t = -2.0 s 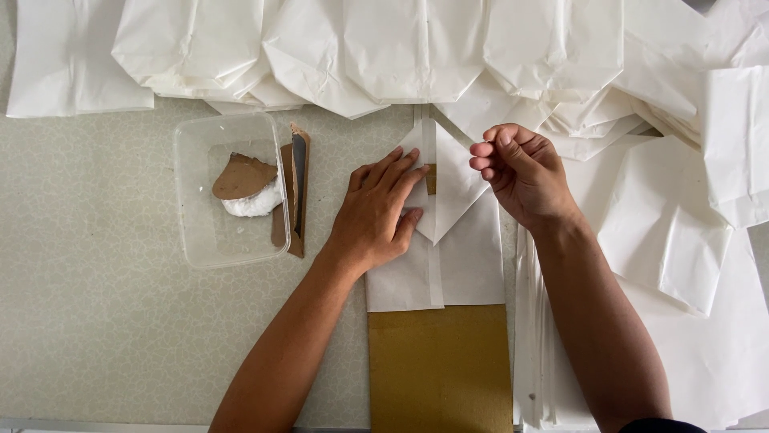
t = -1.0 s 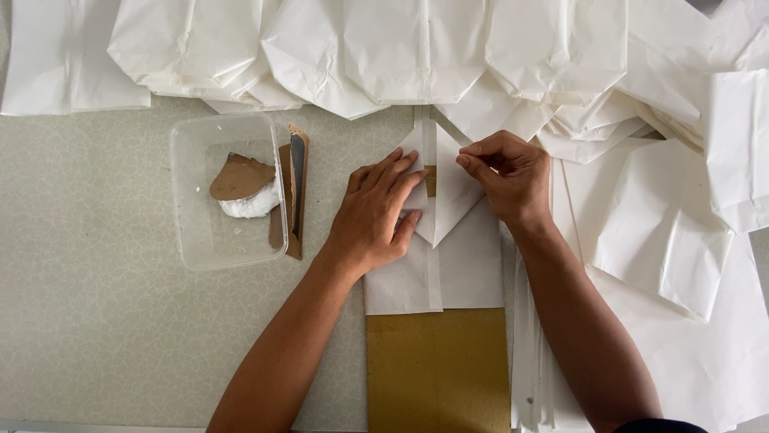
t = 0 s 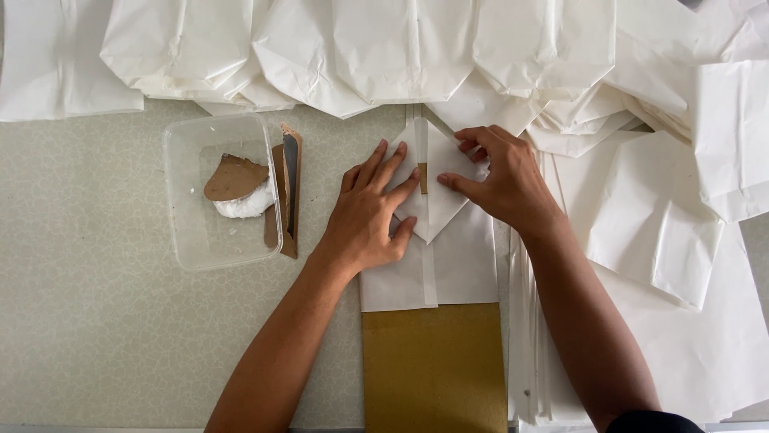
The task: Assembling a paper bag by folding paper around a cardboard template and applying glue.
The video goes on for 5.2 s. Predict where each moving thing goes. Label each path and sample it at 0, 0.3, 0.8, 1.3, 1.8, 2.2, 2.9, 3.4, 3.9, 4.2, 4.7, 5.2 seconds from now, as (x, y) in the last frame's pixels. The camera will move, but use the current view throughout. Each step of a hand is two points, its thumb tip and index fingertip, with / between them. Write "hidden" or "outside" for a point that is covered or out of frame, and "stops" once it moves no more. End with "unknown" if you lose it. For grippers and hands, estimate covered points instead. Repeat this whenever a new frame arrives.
white paper bag: (429, 229) (423, 235) (425, 236) (425, 240) (423, 244) (429, 250) stops
left hand: (412, 221)/(419, 175) (402, 195)/(416, 175) (398, 184)/(395, 148) (396, 188)/(407, 164) (392, 176)/(402, 147) (397, 179)/(406, 166) (400, 179)/(402, 185) (389, 195)/(404, 202) (391, 209)/(409, 211) (388, 219)/(401, 213) (403, 235)/(396, 229) (402, 221)/(397, 216)
right hand: (444, 179)/(459, 139) (442, 190)/(454, 150) (442, 191)/(454, 154) (442, 170)/(439, 163) (441, 169)/(450, 147) (446, 168)/(441, 165) (444, 181)/(437, 177) (446, 196)/(433, 188) (453, 256)/(415, 183) (451, 245)/(420, 183) (438, 216)/(442, 219) (429, 199)/(436, 198)

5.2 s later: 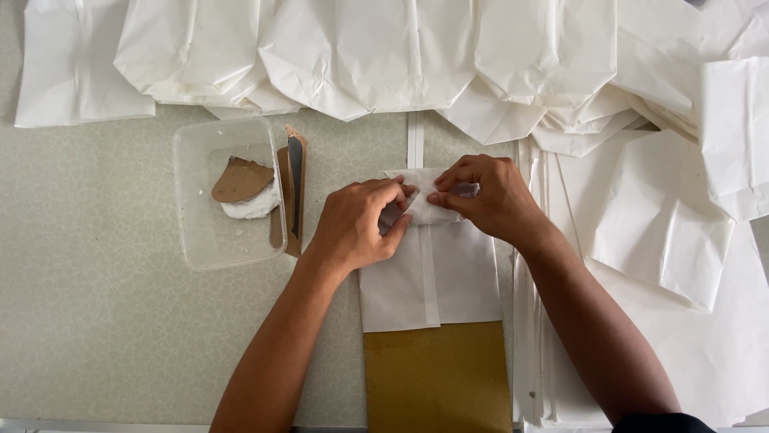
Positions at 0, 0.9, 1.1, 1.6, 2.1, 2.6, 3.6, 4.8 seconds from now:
golden-brown cardboard template: (436, 378) (428, 372) (428, 373) (424, 374) stops
left hand: (406, 221)/(400, 216) (403, 212)/(389, 220) (402, 211)/(388, 220) (390, 216)/(405, 201) (388, 217)/(416, 198) (402, 211)/(417, 195) (414, 210)/(418, 197) (408, 215)/(409, 183)
right hand: (432, 199)/(440, 198) (432, 194)/(437, 193) (431, 192)/(437, 192) (430, 193)/(435, 191) (424, 195)/(444, 181) (440, 187)/(446, 184) (435, 185)/(466, 184) (430, 189)/(434, 202)

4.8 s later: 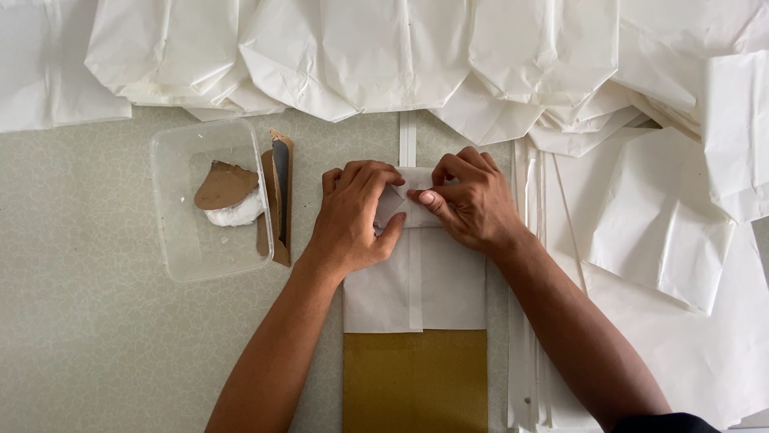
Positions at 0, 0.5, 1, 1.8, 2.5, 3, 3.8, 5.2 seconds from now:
golden-brown cardboard template: (416, 380) (416, 381) (416, 381) (414, 385) (410, 387) (409, 385) (408, 382) (396, 384)
left hand: (400, 219)/(401, 186) (402, 221)/(395, 193) (400, 220)/(394, 196) (399, 206)/(396, 196) (403, 189)/(399, 185) (400, 190)/(397, 182) (400, 193)/(398, 184) (402, 196)/(401, 199)
right hand: (422, 194)/(427, 206) (416, 208)/(408, 203) (428, 195)/(421, 187) (422, 175)/(425, 170) (413, 192)/(426, 167) (415, 197)/(425, 167) (437, 224)/(438, 218) (428, 214)/(435, 210)

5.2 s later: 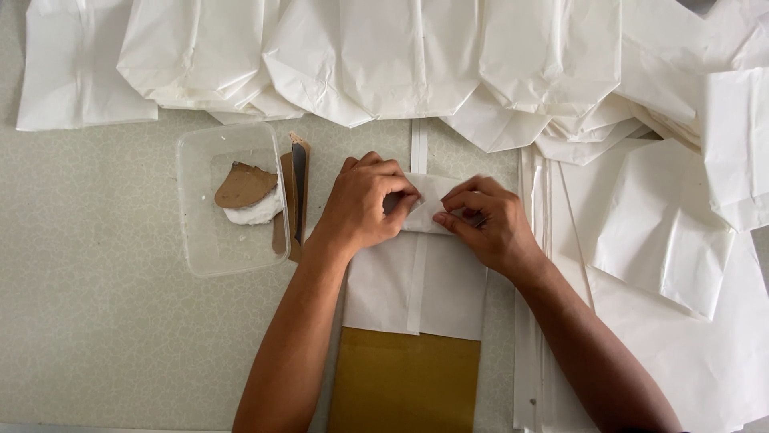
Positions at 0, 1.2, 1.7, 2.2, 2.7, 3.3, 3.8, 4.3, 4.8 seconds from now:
left hand: (413, 199)/(412, 201) (416, 215)/(415, 202) (411, 224)/(412, 205) (408, 234)/(415, 208) (414, 232)/(408, 230) (409, 224)/(405, 227) (413, 222)/(402, 219) (415, 214)/(406, 217) (423, 205)/(413, 207)
right hand: (437, 217)/(444, 213) (439, 206)/(442, 205) (442, 266)/(440, 241) (445, 245)/(442, 237) (449, 229)/(439, 228) (442, 222)/(440, 219) (439, 215)/(442, 213) (434, 208)/(440, 206) (438, 204)/(442, 203)

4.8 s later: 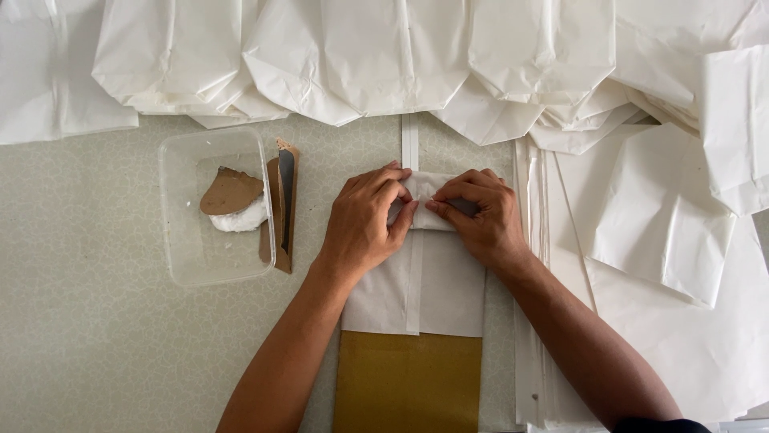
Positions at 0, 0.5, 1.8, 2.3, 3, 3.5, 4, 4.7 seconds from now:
left hand: (416, 202)/(405, 205) (415, 203)/(408, 199) (400, 212)/(416, 203) (399, 213)/(408, 205) (406, 206)/(408, 200) (403, 205)/(411, 184) (412, 206)/(405, 208) (411, 212)/(410, 209)
right hand: (431, 201)/(435, 200) (431, 199)/(441, 189) (430, 209)/(431, 196) (427, 211)/(424, 194) (429, 210)/(431, 193) (432, 207)/(428, 184) (430, 208)/(432, 195) (427, 212)/(424, 190)

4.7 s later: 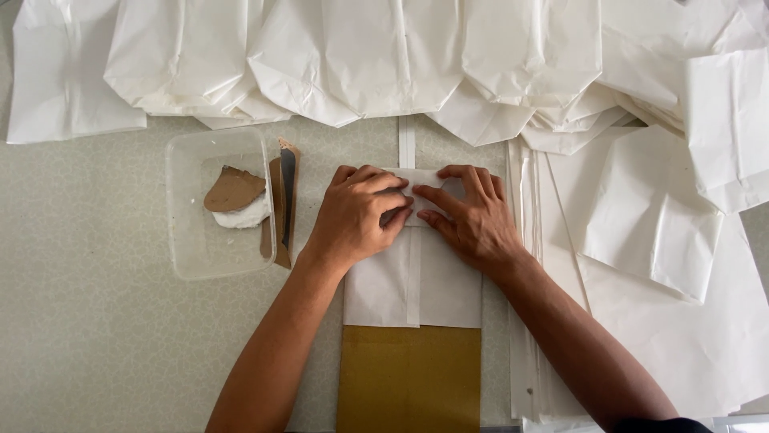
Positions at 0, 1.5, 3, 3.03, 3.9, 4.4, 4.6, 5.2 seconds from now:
white paper bag: (413, 247) (415, 247) (416, 246) (415, 245) (417, 249) (419, 254) (420, 254) (406, 267)
golden-brown cardboard template: (410, 379) (411, 382) (413, 374) (412, 373) (417, 374) (424, 379) (420, 378) (385, 383)
left hand: (407, 209)/(406, 206) (378, 214)/(406, 180) (403, 187)/(398, 192) (400, 185)/(398, 195) (411, 225)/(419, 202) (386, 188)/(398, 182) (388, 194)/(393, 182) (387, 197)/(387, 178)
right hand: (423, 209)/(420, 188) (430, 202)/(425, 199) (436, 172)/(449, 177) (437, 172)/(450, 179) (434, 189)/(429, 187) (433, 183)/(426, 183) (428, 185)/(427, 170) (423, 204)/(432, 188)

